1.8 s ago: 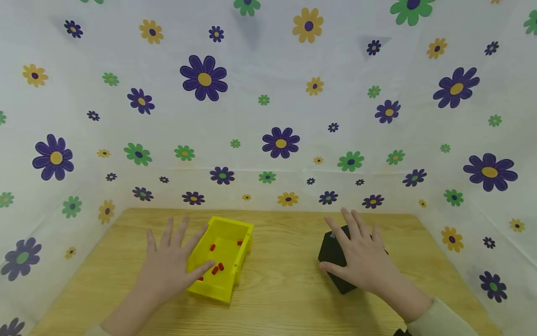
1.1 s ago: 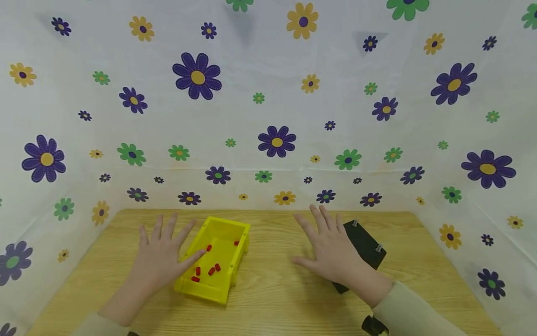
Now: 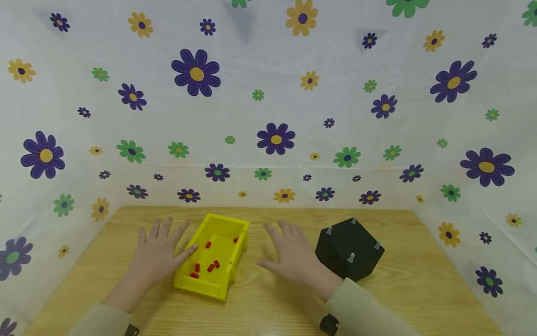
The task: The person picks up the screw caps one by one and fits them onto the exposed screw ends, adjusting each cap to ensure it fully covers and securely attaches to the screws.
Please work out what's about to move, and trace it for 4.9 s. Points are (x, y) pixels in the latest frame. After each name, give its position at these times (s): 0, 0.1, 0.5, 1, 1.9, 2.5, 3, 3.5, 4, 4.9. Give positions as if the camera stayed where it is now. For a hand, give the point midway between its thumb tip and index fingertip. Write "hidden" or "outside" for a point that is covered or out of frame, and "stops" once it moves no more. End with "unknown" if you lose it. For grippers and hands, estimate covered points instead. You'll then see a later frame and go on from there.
left hand: (191, 230) (192, 230) (195, 233) (197, 234) (197, 236) (196, 238) (196, 239) (195, 238) (196, 234) (210, 233)
right hand: (253, 237) (250, 237) (240, 240) (235, 242) (231, 244) (230, 243) (230, 242) (232, 240) (237, 234) (257, 228)

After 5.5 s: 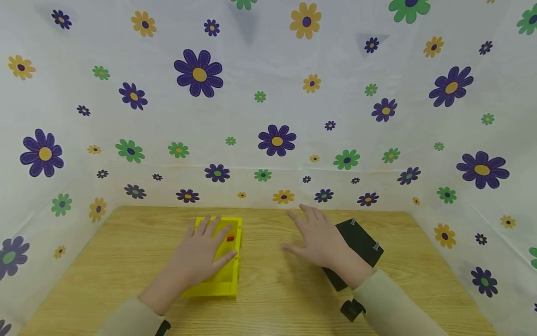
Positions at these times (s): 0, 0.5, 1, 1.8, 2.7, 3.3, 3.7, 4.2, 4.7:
left hand: (228, 234) (243, 234) (257, 236) (283, 238) (303, 230) (314, 231) (320, 232) (321, 233) unknown
right hand: (275, 224) (287, 225) (303, 224) (325, 224) (347, 227) (354, 235) (356, 238) (354, 242) (353, 242)

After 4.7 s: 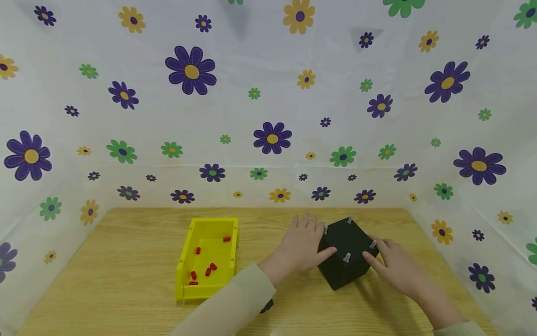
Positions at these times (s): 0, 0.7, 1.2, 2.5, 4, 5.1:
black box with four screws: (344, 253) (338, 253) (333, 253) (314, 255) (296, 256) (292, 257)
right hand: (350, 239) (343, 240) (338, 241) (319, 244) (305, 251) (302, 254)

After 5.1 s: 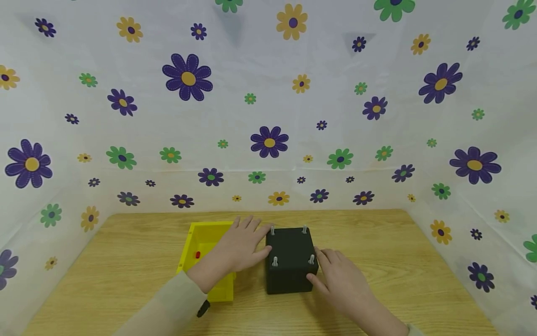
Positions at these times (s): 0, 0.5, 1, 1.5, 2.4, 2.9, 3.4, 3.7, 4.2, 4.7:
left hand: (263, 232) (263, 232) (263, 233) (260, 234) (252, 243) (243, 243) (234, 242) (227, 241) (221, 241) (220, 247)
right hand: (300, 256) (300, 256) (300, 256) (302, 250) (301, 240) (299, 238) (298, 233) stops

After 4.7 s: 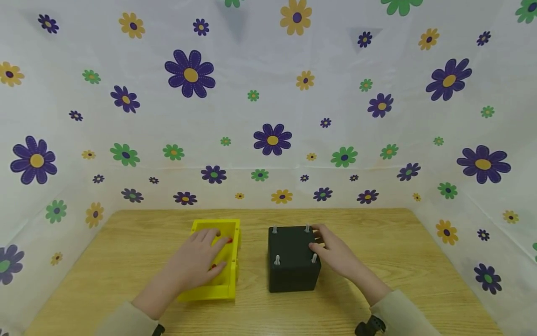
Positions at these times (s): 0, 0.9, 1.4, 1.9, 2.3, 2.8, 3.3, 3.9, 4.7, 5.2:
left hand: (222, 245) (220, 252) (217, 256) (214, 256) (215, 254) (214, 256) (213, 258) (211, 258) (216, 255) (217, 256)

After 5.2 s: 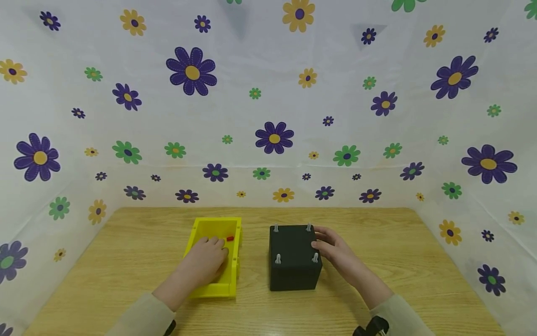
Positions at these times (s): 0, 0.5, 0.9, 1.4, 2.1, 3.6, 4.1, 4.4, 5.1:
red screw cap: hidden hidden hidden hidden hidden hidden (250, 229) (257, 227) (265, 225)
left hand: (218, 254) (220, 251) (220, 247) (221, 244) (223, 238) (236, 227) (243, 223) (250, 221) (256, 219)

